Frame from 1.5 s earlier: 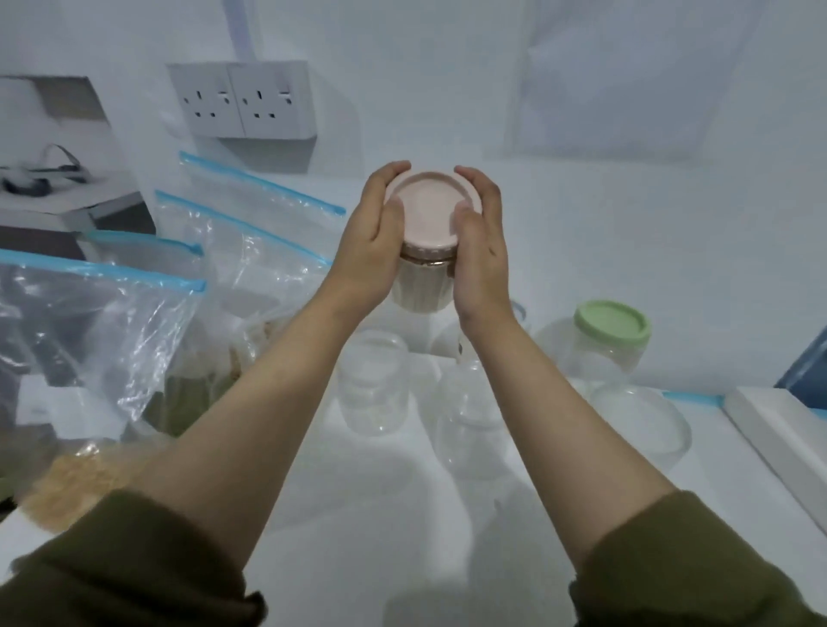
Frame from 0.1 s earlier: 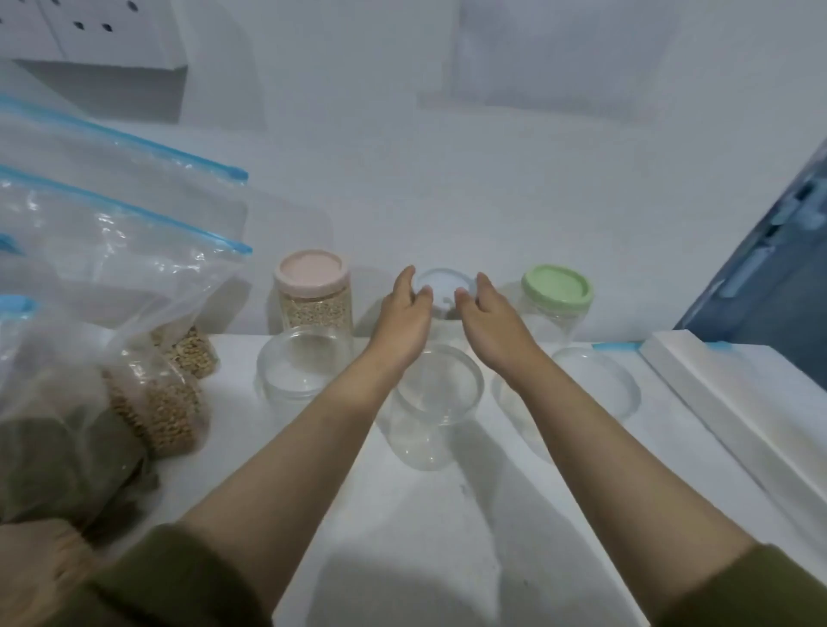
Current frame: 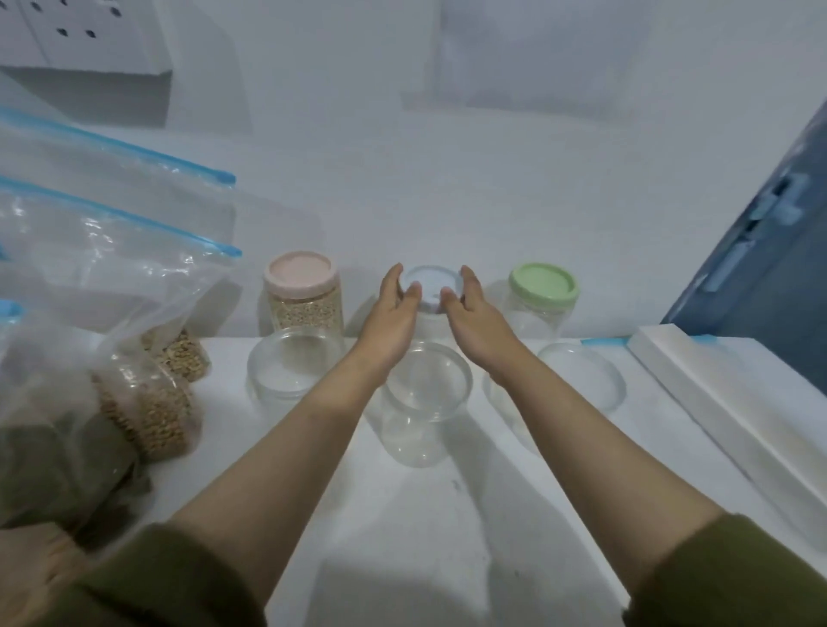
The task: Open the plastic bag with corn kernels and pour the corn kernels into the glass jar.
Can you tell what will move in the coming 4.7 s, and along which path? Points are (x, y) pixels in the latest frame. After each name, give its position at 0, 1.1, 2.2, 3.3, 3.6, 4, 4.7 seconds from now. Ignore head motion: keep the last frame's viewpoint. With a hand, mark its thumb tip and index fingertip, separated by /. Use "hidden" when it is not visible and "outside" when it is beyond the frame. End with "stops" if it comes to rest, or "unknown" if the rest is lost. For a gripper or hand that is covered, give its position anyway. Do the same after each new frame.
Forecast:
clear glass jar with label: (432, 324) outside outside outside outside outside outside
light blue jar lid: (432, 284) outside outside outside outside outside outside
left hand: (416, 280)/(401, 260) outside/(407, 555) outside/(398, 613) outside outside outside outside
right hand: (447, 286)/(465, 266) outside/(529, 572) outside/(487, 582) outside/(508, 577) outside/(504, 580) outside/(517, 586) outside/(494, 588)

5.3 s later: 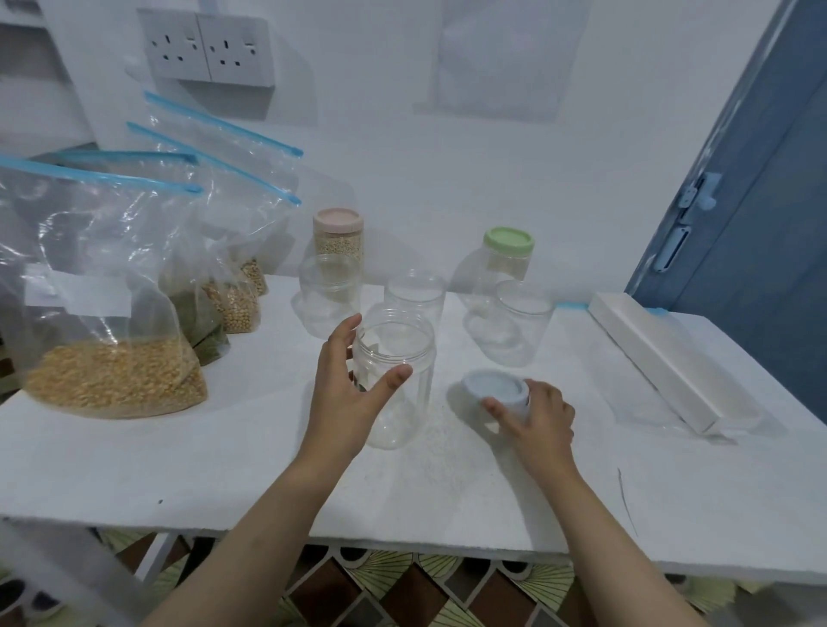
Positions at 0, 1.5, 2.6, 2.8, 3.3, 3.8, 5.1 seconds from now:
clear glass jar with label: (393, 385) (276, 347) stops
light blue jar lid: (498, 389) (470, 411) stops
zip bag of corn kernels: (97, 292) (70, 290) (185, 322) (156, 314) (112, 306) (129, 300) (186, 304)
left hand: (409, 369)/(363, 312) (20, 272)/outside (160, 316)/(133, 268) (167, 316)/(155, 270) (229, 210)/(244, 184) (257, 191)/(233, 183) (138, 156)/(124, 141)
right hand: (479, 398)/(516, 384) (90, 275)/(135, 235) (269, 276)/(287, 206) (270, 258)/(277, 192) (259, 225)/(252, 188) (288, 218)/(272, 182) (260, 235)/(260, 214)

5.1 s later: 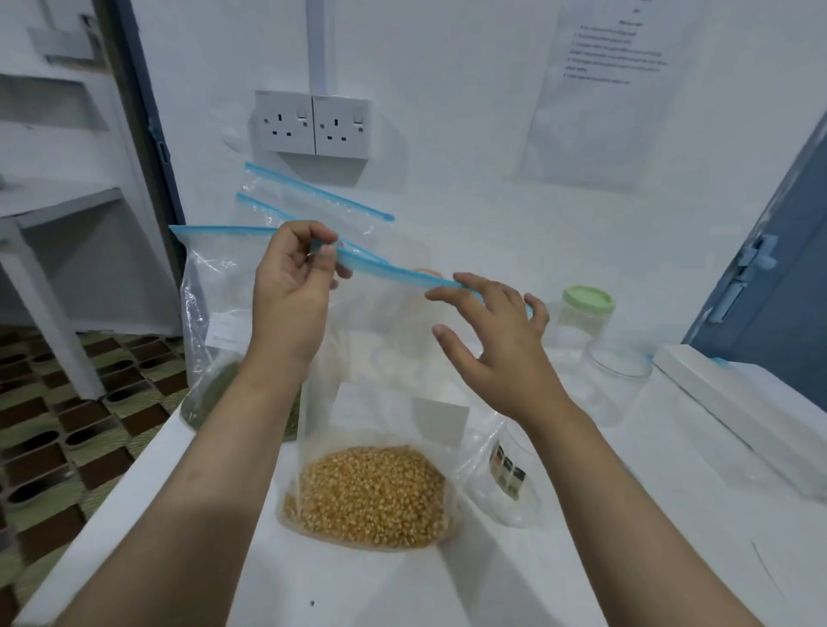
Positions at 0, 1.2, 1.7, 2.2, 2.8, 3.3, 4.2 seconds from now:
zip bag of corn kernels: (388, 401) (309, 373) (312, 385) (331, 392) (342, 392) (337, 395) (376, 312)
left hand: (327, 249)/(331, 240) (270, 319)/(289, 283) (295, 334)/(300, 296) (298, 357)/(296, 327) (250, 377)/(205, 354) (235, 381)/(199, 353) (282, 256)/(223, 220)
right hand: (441, 324)/(429, 300) (407, 347)/(404, 284) (378, 322)/(386, 271) (409, 338)/(422, 279) (423, 350)/(442, 286) (415, 360)/(432, 295) (473, 260)/(510, 190)

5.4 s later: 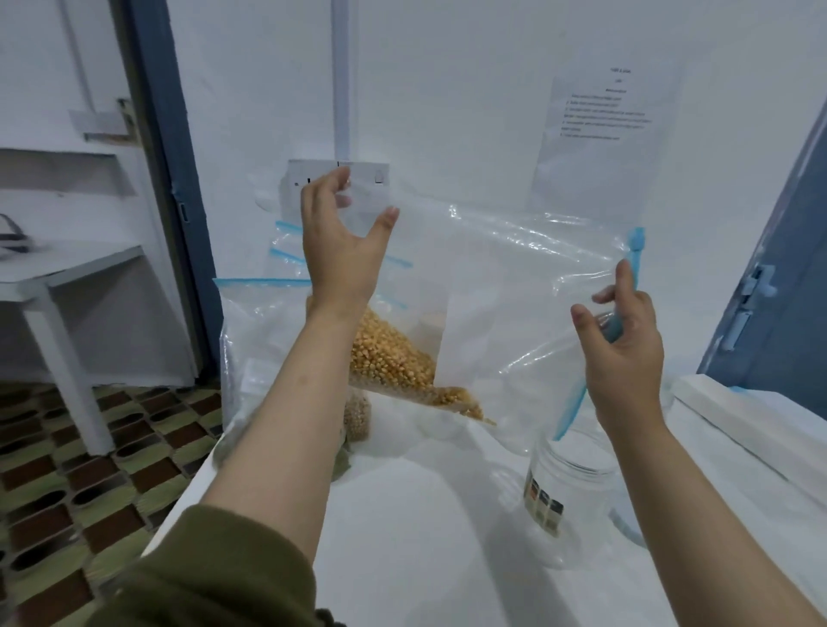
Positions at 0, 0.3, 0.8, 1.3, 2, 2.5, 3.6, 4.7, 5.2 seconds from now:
zip bag of corn kernels: (465, 317) (474, 307) (510, 297) (510, 297) (506, 304) (513, 295) (516, 297) (519, 308) (522, 306)
left hand: (391, 207)/(349, 172) (402, 193)/(360, 151) (430, 181)/(388, 136) (424, 167)/(383, 124) (429, 172)/(392, 126) (444, 152)/(407, 102) (452, 149)/(415, 97) (466, 160)/(432, 103) (471, 160)/(436, 102)
right hand: (581, 306)/(624, 258) (592, 302)/(638, 252) (616, 311)/(676, 258) (617, 315)/(679, 254) (614, 331)/(681, 272) (624, 326)/(691, 270) (626, 328)/(690, 275) (634, 346)/(690, 299) (635, 347)/(692, 296)

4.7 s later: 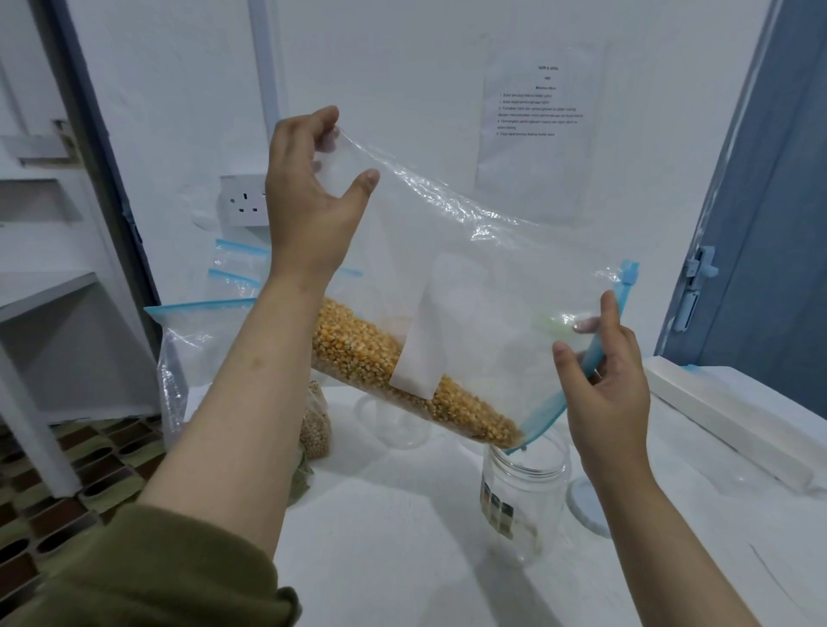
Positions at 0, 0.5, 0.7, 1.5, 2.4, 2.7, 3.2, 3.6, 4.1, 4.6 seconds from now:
left hand: (376, 170)/(334, 114) (380, 169)/(339, 113) (378, 169)/(337, 113) (383, 166)/(342, 111) (386, 169)/(348, 114) (388, 170)/(350, 112) (391, 167)/(352, 110) (393, 166)/(357, 109) (397, 166)/(361, 109) (401, 171)/(365, 111)

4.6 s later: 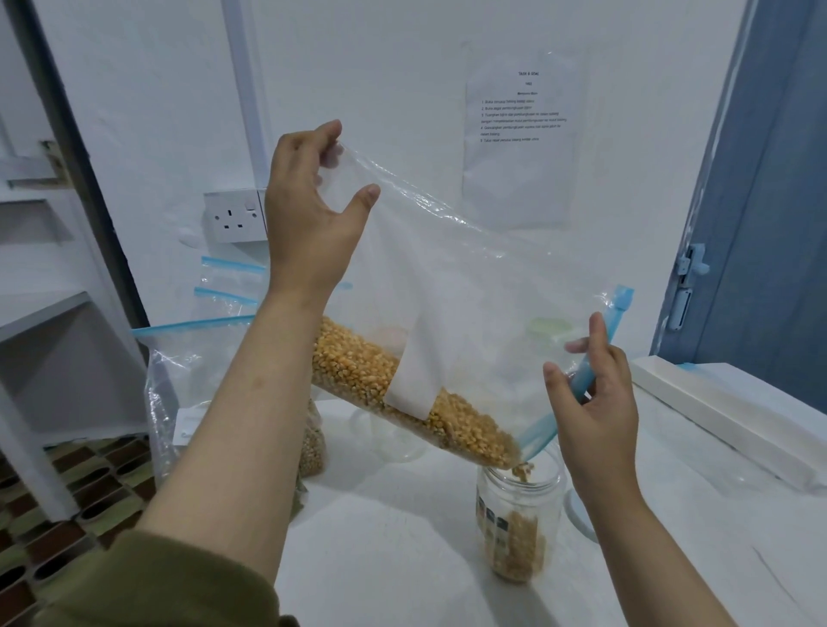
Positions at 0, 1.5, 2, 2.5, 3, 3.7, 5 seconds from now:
left hand: (378, 185)/(338, 126) (383, 183)/(346, 122) (382, 184)/(346, 127) (384, 181)/(352, 121) (383, 182)/(351, 123) (385, 180)/(351, 123) (387, 175)/(355, 114)

